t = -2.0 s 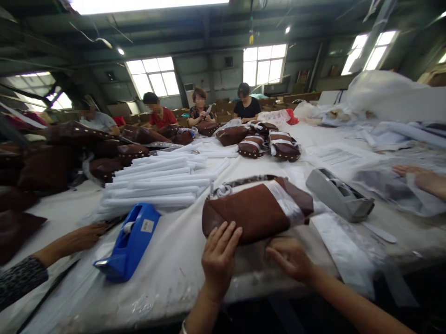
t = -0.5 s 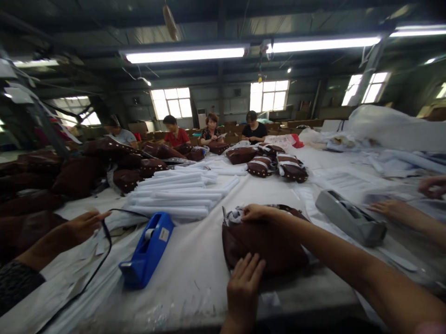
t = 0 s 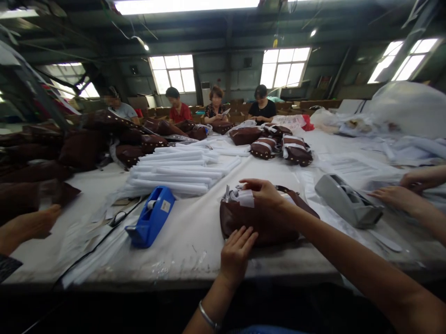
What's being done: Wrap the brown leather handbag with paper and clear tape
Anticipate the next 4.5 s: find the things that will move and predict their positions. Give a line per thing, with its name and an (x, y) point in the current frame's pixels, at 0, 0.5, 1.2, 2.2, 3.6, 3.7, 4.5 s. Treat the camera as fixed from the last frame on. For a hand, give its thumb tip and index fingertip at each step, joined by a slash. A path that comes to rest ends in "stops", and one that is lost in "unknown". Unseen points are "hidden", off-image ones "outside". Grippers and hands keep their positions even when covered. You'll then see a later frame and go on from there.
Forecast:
white paper strip: (245, 198) (248, 220) (250, 220) (250, 218) (252, 225) (252, 225) (250, 222)
left hand: (245, 241)/(257, 234) (246, 244)/(250, 232) (243, 244)/(250, 231) (251, 249)/(256, 233) (249, 247)/(256, 235) (249, 247)/(257, 235) (248, 251)/(255, 246)
right hand: (244, 194)/(240, 183) (257, 231)/(246, 226) (265, 250)/(252, 248) (265, 249)/(254, 236) (276, 283)/(263, 279) (278, 283)/(263, 279) (258, 231)/(253, 231)

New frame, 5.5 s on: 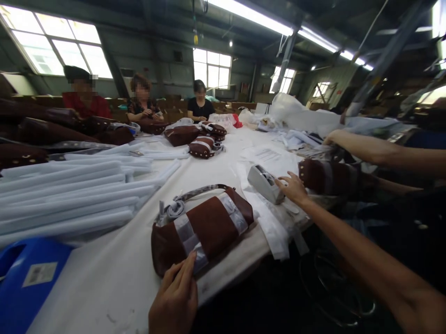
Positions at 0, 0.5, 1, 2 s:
white paper strip: (190, 242) (190, 242) (190, 242) (184, 236)
right hand: (275, 180)/(276, 180) (282, 173)/(280, 177) (285, 192)/(285, 197) (195, 255)/(197, 256)

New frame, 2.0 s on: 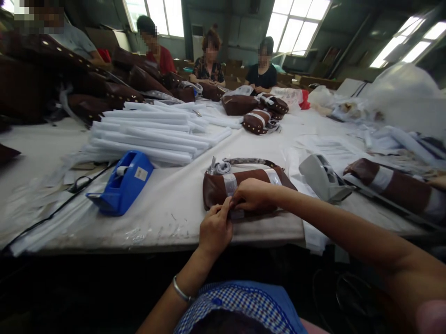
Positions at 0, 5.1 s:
brown leather handbag: (247, 190) (281, 128)
right hand: (237, 206)/(237, 208) (253, 44)/(252, 46)

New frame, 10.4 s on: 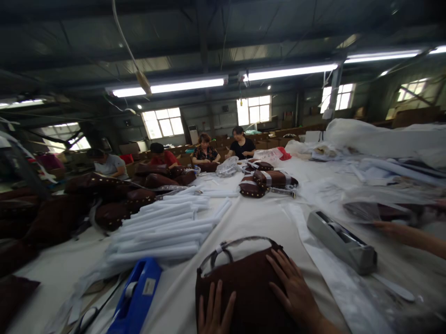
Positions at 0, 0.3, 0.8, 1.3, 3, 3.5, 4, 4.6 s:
brown leather handbag: (244, 292) (244, 290) (246, 286) (245, 285) (257, 288) (246, 275) (228, 254) (248, 290)
left hand: (235, 316)/(233, 289) (242, 327)/(231, 287) (240, 322)/(225, 284) (239, 317)/(223, 281) (249, 302)/(243, 274) (233, 292)/(231, 269) unknown
right hand: (269, 277)/(267, 253) (254, 282)/(254, 249) (235, 303)/(225, 276) (252, 264)/(249, 241) unknown

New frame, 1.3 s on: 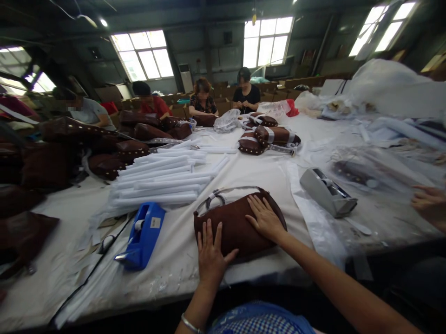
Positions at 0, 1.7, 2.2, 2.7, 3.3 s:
brown leather handbag: (239, 227) (249, 230) (241, 221) (227, 206) (242, 232)
left hand: (232, 247)/(220, 225) (241, 238)/(238, 220) (228, 232)/(228, 216) unknown

